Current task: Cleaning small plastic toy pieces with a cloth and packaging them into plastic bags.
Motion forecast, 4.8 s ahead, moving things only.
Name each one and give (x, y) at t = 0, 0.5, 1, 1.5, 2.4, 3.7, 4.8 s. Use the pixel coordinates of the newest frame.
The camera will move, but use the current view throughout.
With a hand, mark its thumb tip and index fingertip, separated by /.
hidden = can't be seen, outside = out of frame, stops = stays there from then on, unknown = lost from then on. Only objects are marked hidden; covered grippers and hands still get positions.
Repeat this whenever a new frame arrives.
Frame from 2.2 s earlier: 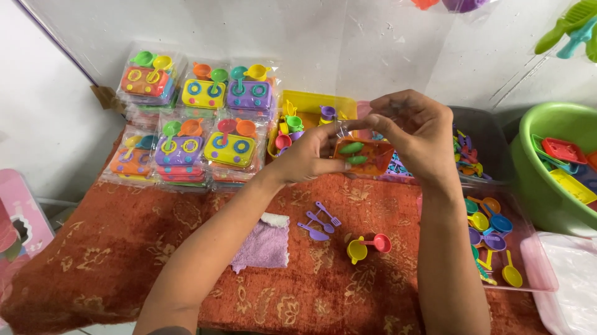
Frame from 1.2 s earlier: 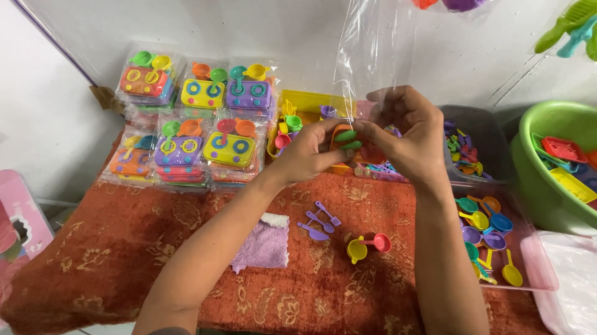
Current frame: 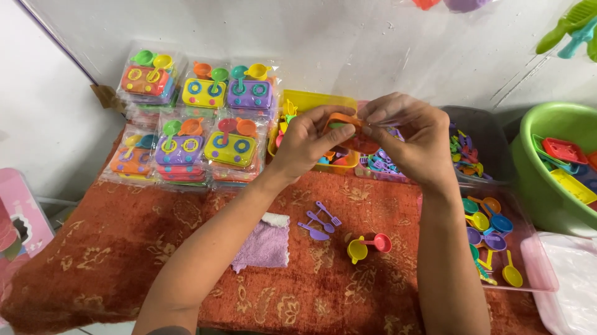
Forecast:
clear plastic bag: (366, 98) (357, 97) (317, 99) (332, 106) (341, 105) (334, 160) (342, 154)
orange toy stove with toy vegetables: (353, 133) (353, 147) (310, 147) (323, 168) (322, 174) (323, 206) (329, 196)
purple toy utensils: (319, 221) (319, 221) (319, 221) (319, 221) (319, 230) (381, 103) (387, 104)
left hand: (352, 128)/(355, 109) (349, 122)/(352, 98) (308, 93)/(324, 88) (332, 113)/(345, 108) (330, 113)/(345, 107) (333, 164)/(344, 154) (362, 150)/(373, 133)
right hand: (356, 128)/(372, 124) (361, 123)/(367, 114) (333, 177)/(330, 176) (319, 225)/(313, 214) (318, 230)/(316, 218) (398, 95)/(409, 90) (402, 96)/(419, 89)

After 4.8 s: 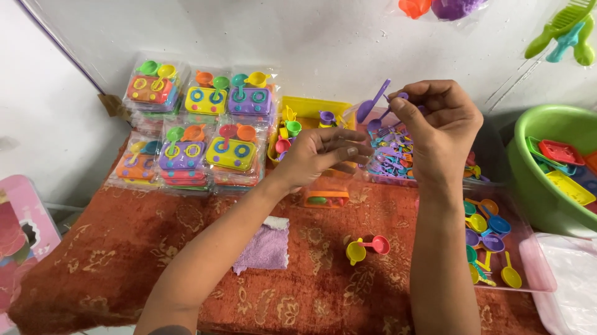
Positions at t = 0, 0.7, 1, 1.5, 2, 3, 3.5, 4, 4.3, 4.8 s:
clear plastic bag: (338, 156) (339, 154) (341, 151) (362, 134) (366, 132) (350, 111) (337, 166) (337, 163) stops
orange toy stove with toy vegetables: (326, 197) (325, 199) (326, 197) (346, 174) (342, 183) (343, 172) (330, 214) (326, 211) stops
purple toy utensils: (378, 108) (346, 140) (342, 138) (356, 129) (361, 133) (345, 137) (335, 180) (327, 182) stops
left hand: (357, 153)/(367, 137) (353, 146)/(359, 132) (353, 141)/(360, 132) (353, 177)/(364, 152) (349, 175)/(362, 162) (349, 162)/(358, 151) (337, 199)/(341, 192) (333, 197)/(333, 191) (331, 202)/(333, 190) (330, 202)/(329, 188)
right hand: (393, 100)/(409, 94) (363, 110)/(371, 99) (346, 137)/(354, 121) (373, 112)/(379, 109) (385, 104)/(395, 89) (364, 131)/(364, 107) (353, 174)/(352, 157) (347, 184)/(353, 179) (345, 185)/(349, 181) (343, 185)/(348, 179)

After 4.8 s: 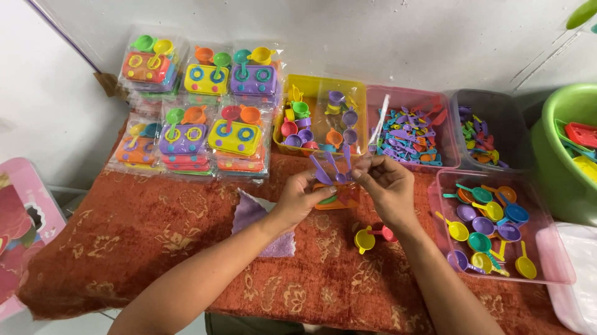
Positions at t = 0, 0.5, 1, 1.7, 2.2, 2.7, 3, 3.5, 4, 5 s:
clear plastic bag: (347, 145) (348, 144) (346, 151) (360, 172) (359, 178) (359, 175) (361, 172) (355, 168) (356, 165) (324, 152)
orange toy stove with toy vegetables: (336, 196) (336, 198) (341, 199) (341, 207) (343, 207) (343, 204) (342, 198) (343, 200) (343, 196) (333, 174)
purple toy utensils: (334, 167) (335, 167) (334, 174) (340, 186) (345, 187) (343, 188) (342, 183) (343, 192) (345, 194) (332, 168)
left hand: (339, 190)/(338, 175) (330, 175)/(331, 177) (325, 168)/(328, 177) (341, 204)/(341, 173) (343, 207)/(344, 178) (341, 206)/(343, 183) (341, 200)/(343, 176) (339, 193)/(342, 176) (333, 186)/(343, 174) (314, 180)/(317, 162)
right hand: (353, 172)/(359, 166) (350, 177)/(357, 166) (352, 179)/(358, 166) (354, 176)/(358, 160) (361, 166)/(364, 157) (358, 174)/(366, 155) (360, 169)/(365, 152) (353, 172)/(358, 162) (356, 171)/(359, 162) (338, 187)/(340, 183)

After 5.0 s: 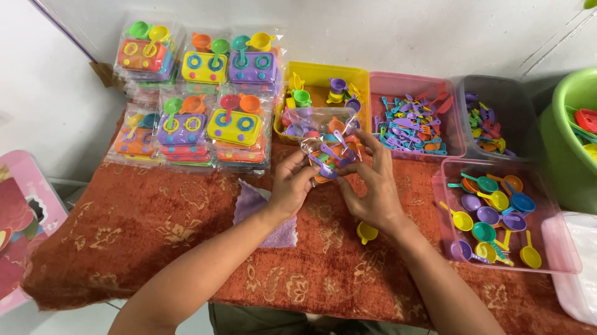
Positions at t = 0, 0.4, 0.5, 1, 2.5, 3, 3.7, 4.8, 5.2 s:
clear plastic bag: (325, 141) (328, 140) (329, 140) (335, 146) (352, 151) (353, 149) (357, 156) (312, 135) (323, 139)
orange toy stove with toy vegetables: (334, 164) (333, 164) (333, 160) (334, 166) (343, 178) (347, 174) (344, 187) (320, 193) (322, 197)
purple toy utensils: (333, 157) (332, 159) (332, 158) (334, 163) (343, 174) (345, 172) (344, 186) (318, 180) (318, 183)
yellow toy pot: (367, 232) (367, 232) (367, 232) (367, 232) (367, 232) (367, 232) (367, 232) (363, 238) (361, 216)
left hand: (315, 170)/(318, 152) (315, 165)/(317, 152) (326, 173)/(322, 149) (338, 180)/(327, 141) (345, 192)/(336, 147) (331, 187)/(333, 149) (339, 182)/(340, 159) (298, 148)/(319, 132) (314, 151)/(333, 139)
right hand: (339, 176)/(342, 172) (334, 178)/(336, 171) (336, 178)/(335, 171) (345, 175)/(364, 137) (356, 161)/(366, 145) (339, 182)/(373, 126) (364, 166)/(374, 133) (359, 228)/(350, 217) (362, 211)/(364, 204)

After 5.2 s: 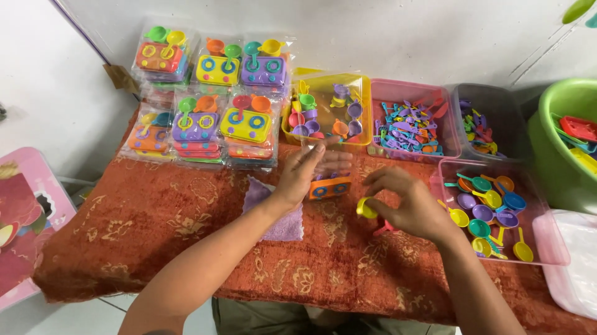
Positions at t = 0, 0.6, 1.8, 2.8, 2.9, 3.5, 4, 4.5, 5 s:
clear plastic bag: (331, 135) (351, 137) (378, 131) (379, 129) (379, 129) (381, 109) (411, 87) (384, 67) (376, 70)
orange toy stove with toy vegetables: (330, 189) (340, 191) (359, 175) (359, 171) (358, 171) (353, 148) (376, 150) (364, 137) (356, 135)
yellow toy pot: (367, 207) (403, 91) (431, 73) (400, 102) (398, 106) (364, 145) (380, 140) (378, 117) (374, 117)
left hand: (323, 146)/(340, 136) (346, 161)/(357, 151) (379, 114)/(386, 107) (387, 119)/(393, 102) (387, 117)/(392, 102) (369, 101)/(375, 81) (369, 142)/(381, 127) (364, 116)/(369, 106) (359, 111)/(360, 110)
right hand: (367, 202)/(369, 196) (403, 95)/(398, 88) (412, 86)/(429, 69) (405, 94)/(407, 86) (406, 94)/(405, 86) (387, 107)/(389, 98) (415, 80)/(424, 76) (390, 107)/(409, 62) (392, 156)/(394, 149)

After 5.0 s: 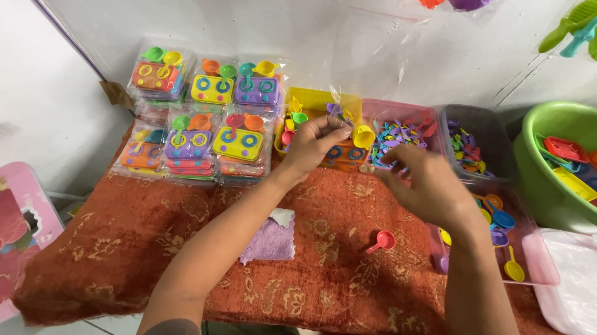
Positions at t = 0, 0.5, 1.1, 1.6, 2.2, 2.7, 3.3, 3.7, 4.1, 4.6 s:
clear plastic bag: (364, 93) (379, 102) (360, 149) (364, 152) (351, 157) (348, 155) (346, 151) (345, 156) (354, 150) (351, 152)
orange toy stove with toy vegetables: (346, 154) (347, 171) (332, 202) (333, 201) (331, 202) (329, 202) (327, 203) (327, 203) (332, 200) (332, 200)
yellow toy pot: (363, 137) (368, 155) (351, 191) (352, 191) (351, 191) stops
red toy pan: (384, 240) (383, 232) (443, 86) (391, 94) (357, 126) (349, 137) (335, 173) (330, 181) (335, 180) (330, 186)
left hand: (348, 131)/(350, 130) (346, 143)/(360, 137) (333, 181)/(345, 175) (335, 181)/(347, 177) (332, 181)/(343, 173) (330, 178)/(337, 166) (330, 176)/(334, 163) (331, 199)/(336, 168) (332, 199)/(338, 171) (325, 202)/(338, 174)
right hand: (380, 176)/(383, 169) (386, 231)/(376, 221) (463, 82)/(452, 72) (384, 93)/(388, 88) (366, 115)/(363, 111) (362, 115)/(360, 107) (350, 153)/(366, 130) (336, 172)/(340, 158) (336, 177)/(345, 160) (342, 179)/(346, 157)

